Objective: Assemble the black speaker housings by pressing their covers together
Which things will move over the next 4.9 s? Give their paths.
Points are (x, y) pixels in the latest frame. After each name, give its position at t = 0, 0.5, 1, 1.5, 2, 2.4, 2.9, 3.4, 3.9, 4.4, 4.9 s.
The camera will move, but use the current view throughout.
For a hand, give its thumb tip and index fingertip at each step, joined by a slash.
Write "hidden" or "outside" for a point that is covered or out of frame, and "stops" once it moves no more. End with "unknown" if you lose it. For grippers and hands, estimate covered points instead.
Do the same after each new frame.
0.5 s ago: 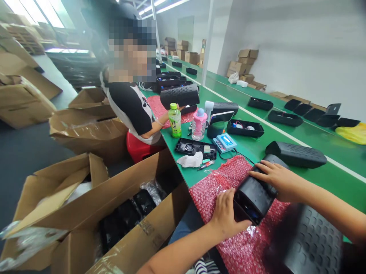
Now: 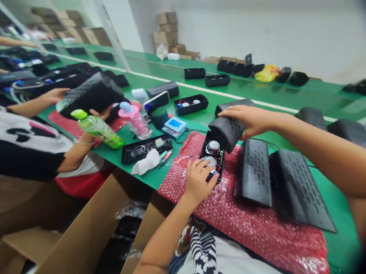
black curved speaker cover: (230, 126) (222, 144) (219, 153) (215, 156) (213, 157) (213, 157) (212, 157) (209, 158) (207, 158) (186, 152) (185, 152)
black speaker base with drivers: (212, 158) (211, 166) (204, 155) (198, 170) hidden hidden hidden hidden hidden hidden hidden
black speaker housing with cover: (300, 188) (300, 188) (300, 188) (300, 188) (300, 188) (300, 188) (300, 188) (300, 188) (300, 188) (300, 188) (331, 191)
left hand: (216, 172)/(215, 169) (218, 178)/(216, 168) (209, 181)/(206, 163) (207, 179)/(199, 160) (207, 179)/(199, 159) (207, 179)/(199, 159) (205, 179)/(198, 161) (202, 171)/(195, 160) (218, 151)/(207, 139) (200, 147)/(187, 133) (274, 182)/(269, 152)
right hand: (235, 137)/(219, 115) (239, 146)/(215, 129) (232, 154)/(206, 148) (225, 156)/(201, 153) (222, 156)/(199, 154) (221, 157)/(198, 154) (222, 163)/(197, 147) (195, 141)/(194, 134) (211, 112)/(210, 117) (221, 107)/(220, 112) (298, 156)/(299, 150)

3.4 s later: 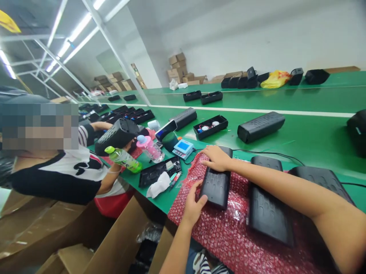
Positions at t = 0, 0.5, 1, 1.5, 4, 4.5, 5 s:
black curved speaker cover: (217, 180) (216, 179) (194, 175) stops
black curved speaker cover: (269, 205) (269, 205) (269, 205) (267, 193) (275, 162) (255, 149) (228, 135)
black speaker housing with cover: (323, 190) (323, 190) (323, 190) (342, 220) (340, 239) stops
left hand: (207, 196)/(203, 182) (222, 173)/(213, 159) (204, 170)/(193, 155) (296, 210)/(284, 171) (268, 150)/(233, 123) (242, 139)/(246, 132) (231, 140)/(200, 127)
right hand: (200, 163)/(199, 156) (213, 133)/(213, 138) (223, 127)/(223, 132) (325, 175)/(325, 166) unknown

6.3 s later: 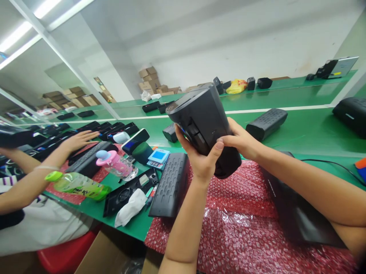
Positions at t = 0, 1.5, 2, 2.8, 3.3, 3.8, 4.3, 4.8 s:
black curved speaker cover: (206, 128) (209, 139) (234, 191) (232, 195) (239, 198) stops
black speaker base with drivers: (170, 134) (170, 134) (170, 134) (170, 134) (231, 132) (227, 133) (208, 157) (206, 158)
left hand: (222, 140)/(176, 123) (208, 152)/(204, 137) (242, 220)/(245, 230) (228, 214)/(225, 188) (234, 224)/(234, 189) (238, 224)/(235, 192) (238, 225)/(234, 191) (235, 222)/(234, 191)
right hand: (216, 139)/(216, 126) (219, 155)/(209, 126) (241, 196)/(215, 173) (244, 212)/(216, 179) (229, 129)/(231, 133) (229, 133)/(229, 131) (212, 153)/(210, 149) (224, 191)/(215, 178)

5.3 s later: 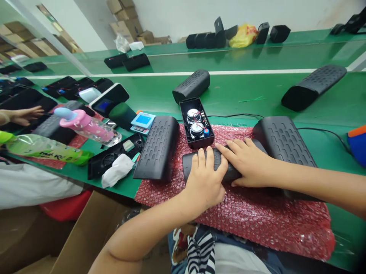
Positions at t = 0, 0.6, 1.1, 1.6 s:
left hand: (219, 183)/(222, 157) (218, 181)/(220, 154) (209, 179)/(209, 149) (209, 182)/(210, 149)
right hand: (232, 180)/(216, 145) (229, 178)/(216, 146) (220, 175)/(209, 143) (219, 175)/(210, 147)

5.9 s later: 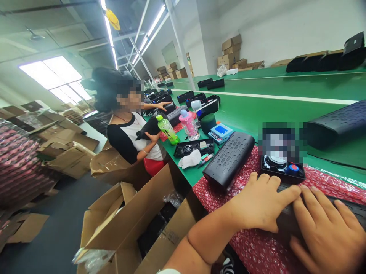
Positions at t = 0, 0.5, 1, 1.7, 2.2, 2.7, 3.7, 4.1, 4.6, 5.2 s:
black curved speaker cover: (295, 217) (292, 213) (307, 166) (311, 166) (311, 166) (311, 166) (311, 166) (304, 160) (315, 158) (279, 212)
black speaker base with drivers: hidden hidden (327, 236) (290, 203) (293, 205) (291, 205) (299, 221) (291, 218) (302, 229) hidden
left hand: (282, 223)/(298, 189) (263, 235)/(283, 189) (282, 209)/(278, 202) (286, 219)/(278, 220) (285, 204)/(279, 206) (284, 199)/(281, 203) (276, 221)/(282, 219) (270, 231)/(271, 234) (268, 231)/(279, 225) (237, 218)/(231, 193)
right hand: (288, 229)/(298, 195) (298, 243)/(292, 193) (305, 190)/(321, 154) (304, 230)/(314, 228) (297, 211)/(303, 218) (294, 204)/(302, 214) (308, 194)/(317, 209) (311, 178)/(315, 141) (323, 192)/(314, 140) (304, 249)/(283, 186)

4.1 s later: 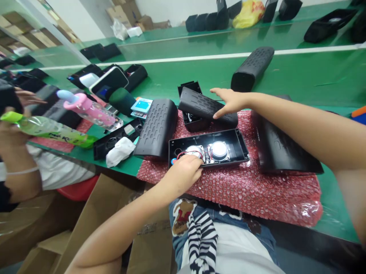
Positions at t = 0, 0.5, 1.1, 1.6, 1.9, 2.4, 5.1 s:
black curved speaker cover: (208, 107) (205, 101) (200, 151) (197, 152) (194, 152) (193, 154) (352, 21)
black speaker housing with cover: (284, 141) (284, 141) (284, 141) (284, 141) (284, 141) (284, 141) (240, 76)
left hand: (200, 167)/(201, 168) (192, 168)/(193, 159) (176, 175)/(158, 160) (175, 173)/(166, 159) (175, 172)/(166, 158) (171, 175)/(164, 161) (248, 122)/(196, 66)
right hand: (213, 118)/(209, 90) (215, 122)/(201, 86) (215, 163)/(198, 132) (217, 162)/(199, 134) (215, 162)/(199, 134) (218, 166)/(195, 134) unknown

